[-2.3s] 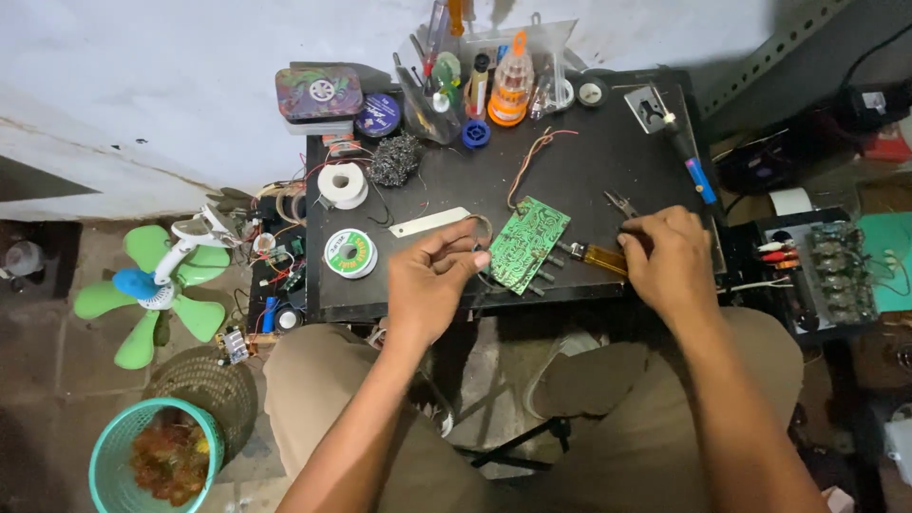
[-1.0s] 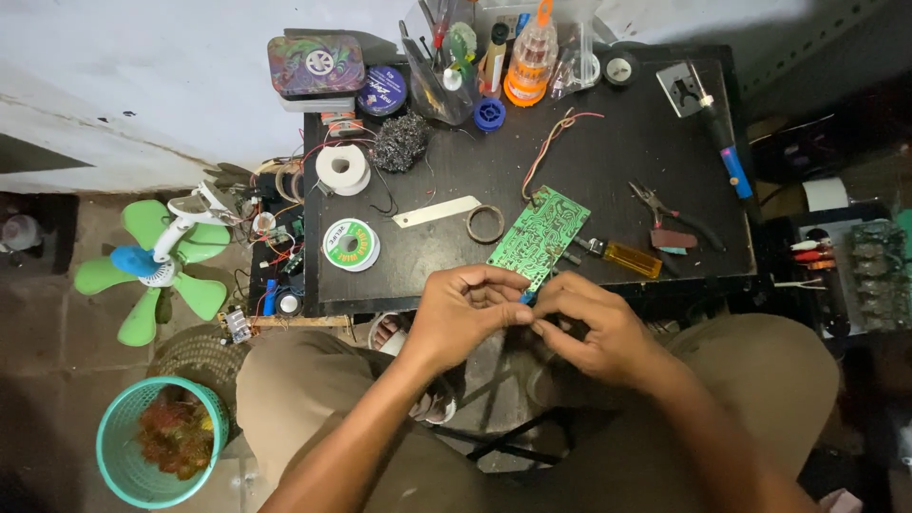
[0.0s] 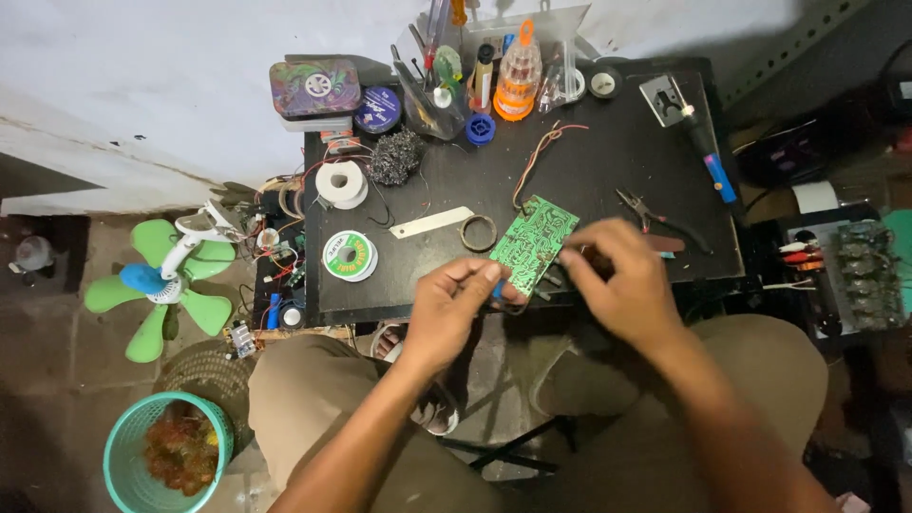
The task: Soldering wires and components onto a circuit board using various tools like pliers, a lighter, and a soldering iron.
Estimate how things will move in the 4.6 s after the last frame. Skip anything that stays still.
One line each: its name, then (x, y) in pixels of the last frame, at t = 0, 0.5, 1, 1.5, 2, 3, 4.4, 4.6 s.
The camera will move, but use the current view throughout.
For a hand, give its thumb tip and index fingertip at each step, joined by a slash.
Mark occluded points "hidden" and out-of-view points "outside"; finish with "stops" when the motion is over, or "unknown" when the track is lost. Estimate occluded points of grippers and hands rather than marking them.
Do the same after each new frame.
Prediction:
green circuit board with wires: (533, 245) (534, 247) (547, 241) (550, 241) stops
blue and black soldering iron: (704, 144) (704, 144) (704, 144) (696, 138) (689, 139) (671, 211) (632, 236) (632, 235)
left hand: (499, 265)/(511, 270) (486, 252)/(494, 257) (511, 224)/(514, 232) (518, 224)/(518, 232) (514, 236)/(515, 237) (516, 229)/(523, 226) stops
right hand: (563, 255)/(565, 243) (568, 224)/(571, 210) (625, 208)/(624, 194) (716, 150)/(683, 160) (713, 151)/(690, 145) (658, 217)/(650, 206) (604, 242)/(609, 227) (605, 243)/(610, 226)

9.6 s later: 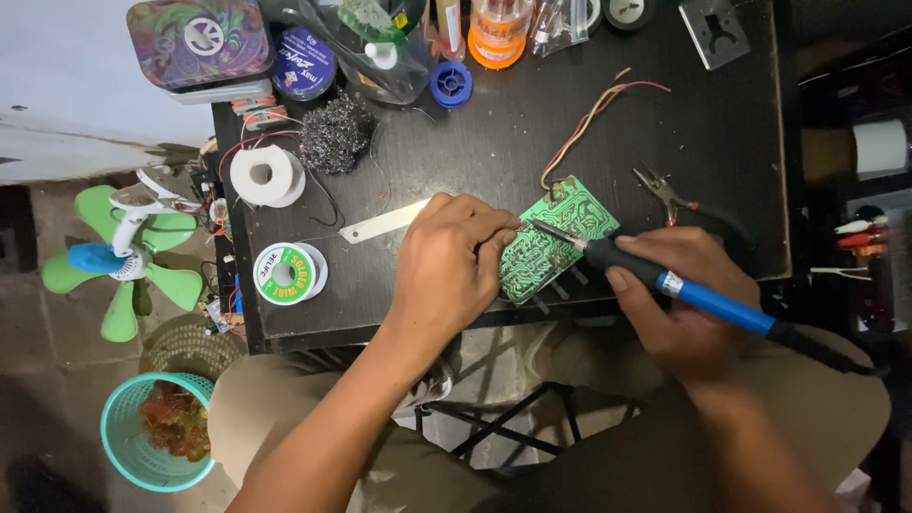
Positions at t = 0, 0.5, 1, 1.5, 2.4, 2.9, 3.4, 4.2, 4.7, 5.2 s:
blue and black soldering iron: (654, 275) (649, 277) (648, 277) (647, 276) (650, 276) (656, 275) (653, 277) (655, 276) (724, 263) (757, 228)
left hand: (503, 231)/(518, 227) (504, 230)/(519, 225) (502, 232)/(519, 225) (504, 231)/(519, 227) (503, 231)/(518, 229) (503, 230)/(518, 226) (503, 231)/(518, 224) (503, 231)/(517, 227) (494, 249)/(502, 240) (494, 256)/(493, 265)
right hand: (615, 269)/(625, 242) (609, 270)/(619, 244) (609, 270)/(615, 246) (607, 266)/(615, 245) (610, 268)/(618, 245) (617, 266)/(625, 247) (615, 267)/(623, 246) (614, 266)/(623, 244) (687, 251)/(694, 229) (747, 224)/(713, 212)

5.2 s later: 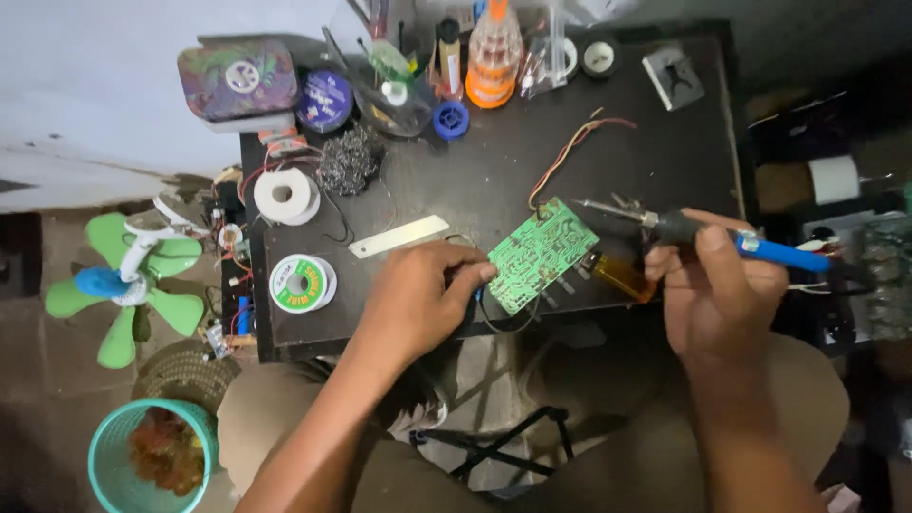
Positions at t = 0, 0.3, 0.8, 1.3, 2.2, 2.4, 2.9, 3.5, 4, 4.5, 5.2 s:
blue and black soldering iron: (712, 237) (723, 234) (635, 256) (517, 278) (556, 318) (561, 318) (562, 316) (564, 317) (570, 319) (576, 324) (569, 318)
brown and teal sandpaper piece: hidden hidden hidden (703, 287) (690, 228) (657, 236) (606, 235) (614, 239) (633, 210) (614, 237) (673, 190)
left hand: (489, 264)/(488, 274) (490, 266)/(491, 284) (592, 291)/(618, 272) (501, 273)/(528, 262) (575, 325)/(586, 349) (584, 326)/(589, 346) (575, 316)/(587, 327) (576, 319)/(588, 330) (584, 321)/(599, 341) (589, 322)/(599, 345) (591, 325)/(593, 326)
right hand: (703, 233)/(676, 224) (727, 228)/(692, 218) (637, 269)/(618, 218) (536, 397)/(516, 374) (698, 230)/(698, 225) (677, 224)/(658, 202) (609, 212)/(598, 187) (630, 209)/(616, 192) (637, 180)/(622, 169) (624, 205)/(613, 189) (692, 168)/(681, 146)

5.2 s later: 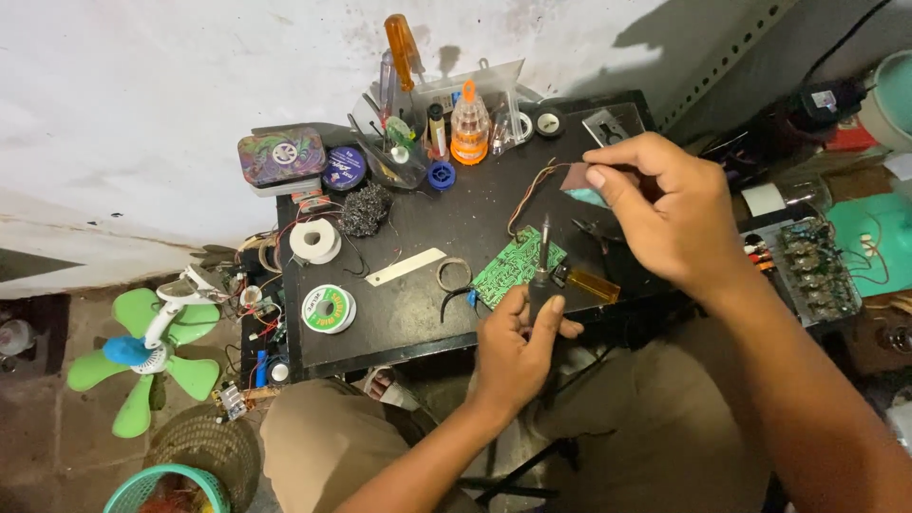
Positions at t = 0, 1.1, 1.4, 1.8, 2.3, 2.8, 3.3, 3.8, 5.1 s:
blue and black soldering iron: (542, 301) (533, 305) (533, 304) (535, 305) (533, 304) (548, 309) (539, 307) (503, 269) (729, 196)
brown and teal sandpaper piece: (583, 184) (576, 190) (569, 205) (592, 190) (563, 216) (587, 197) (600, 188) (598, 210) (598, 210)
left hand: (558, 302)/(561, 306) (551, 304)/(547, 297) (550, 300)/(545, 300) (552, 303)/(546, 297) (555, 304)/(549, 300) (556, 304)/(576, 316) (536, 295)/(563, 314) (514, 274)/(525, 256) (431, 272)/(431, 251)
right hand: (599, 174)/(589, 162) (587, 174)/(580, 175) (571, 195)/(572, 201) (603, 176)/(602, 179) (565, 208)/(556, 195) (593, 183)/(586, 182) (605, 170)/(599, 166) (606, 254)/(605, 253) (745, 194)/(732, 182)

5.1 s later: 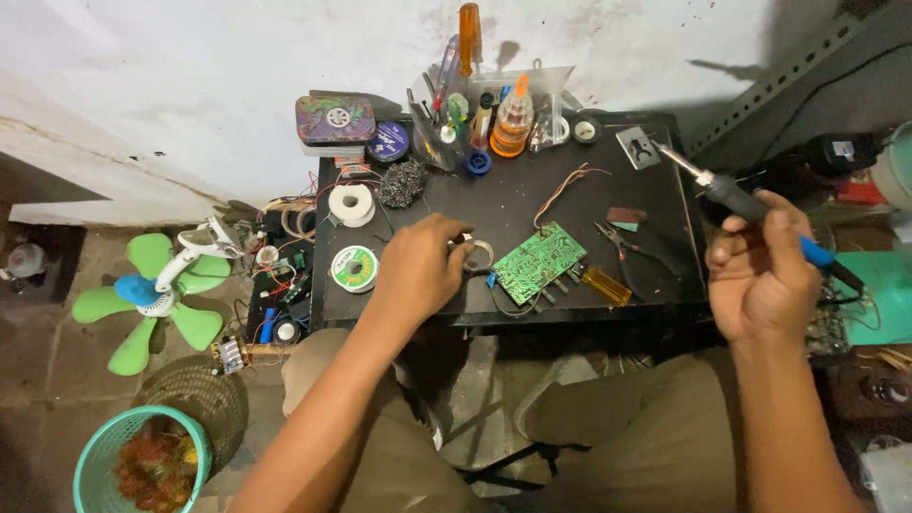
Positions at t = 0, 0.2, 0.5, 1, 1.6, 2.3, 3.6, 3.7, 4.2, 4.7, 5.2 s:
green circuit board with wires: (539, 262) (539, 262) (539, 262) (539, 262) (539, 262) (539, 262) (548, 258) (549, 254) (547, 244) (555, 218) (556, 213)
blue and black soldering iron: (758, 212) (741, 216) (730, 227) (716, 228) (729, 226) (710, 229) (690, 237) (691, 236) (700, 235) (695, 311) (654, 297)
thin brown tape ring: (477, 256) (477, 256) (478, 255) hidden hidden hidden (440, 236) (440, 236) (440, 236) hidden hidden
left hand: (467, 246)/(469, 227) (473, 251)/(479, 243) (469, 248)/(481, 237) (459, 247)/(466, 232) (499, 262)/(493, 260) (492, 261)/(493, 264) (518, 243)/(511, 256) (522, 237)/(513, 249) (540, 246)/(527, 232) (536, 228)/(530, 216) (534, 227)/(530, 213)
right hand: (775, 212)/(762, 201) (755, 218)/(747, 199) (742, 227)/(731, 213) (724, 223)/(712, 212) (738, 225)/(727, 207) (718, 229)/(711, 213) (699, 240)/(689, 220) (699, 238)/(690, 218) (706, 242)/(701, 212) (691, 275)/(650, 321) (648, 310)/(642, 275)

